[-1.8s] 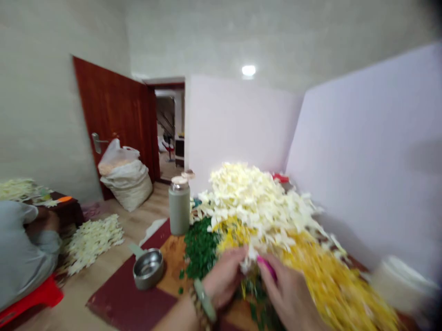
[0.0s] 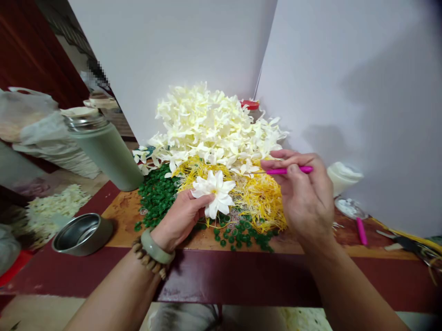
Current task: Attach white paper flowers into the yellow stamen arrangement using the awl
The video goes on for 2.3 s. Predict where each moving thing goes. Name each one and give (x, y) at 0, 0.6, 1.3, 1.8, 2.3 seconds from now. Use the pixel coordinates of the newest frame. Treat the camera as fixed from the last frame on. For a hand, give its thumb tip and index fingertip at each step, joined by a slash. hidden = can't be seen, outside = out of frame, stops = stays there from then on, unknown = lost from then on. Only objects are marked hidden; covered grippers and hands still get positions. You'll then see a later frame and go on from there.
white paper flower: (213, 193) (232, 204) (232, 203) (233, 201) (220, 193)
pink-handled awl: (287, 170) (255, 193) (248, 193) (256, 189) (265, 186)
left hand: (220, 195)/(224, 194) (232, 211)/(234, 206) (230, 211)/(227, 213) (216, 189)/(222, 196) (215, 195)/(215, 197)
right hand: (295, 166)/(286, 164) (236, 193)/(237, 202) (240, 190)/(234, 193) (240, 190)/(236, 195) (244, 180)/(243, 183)

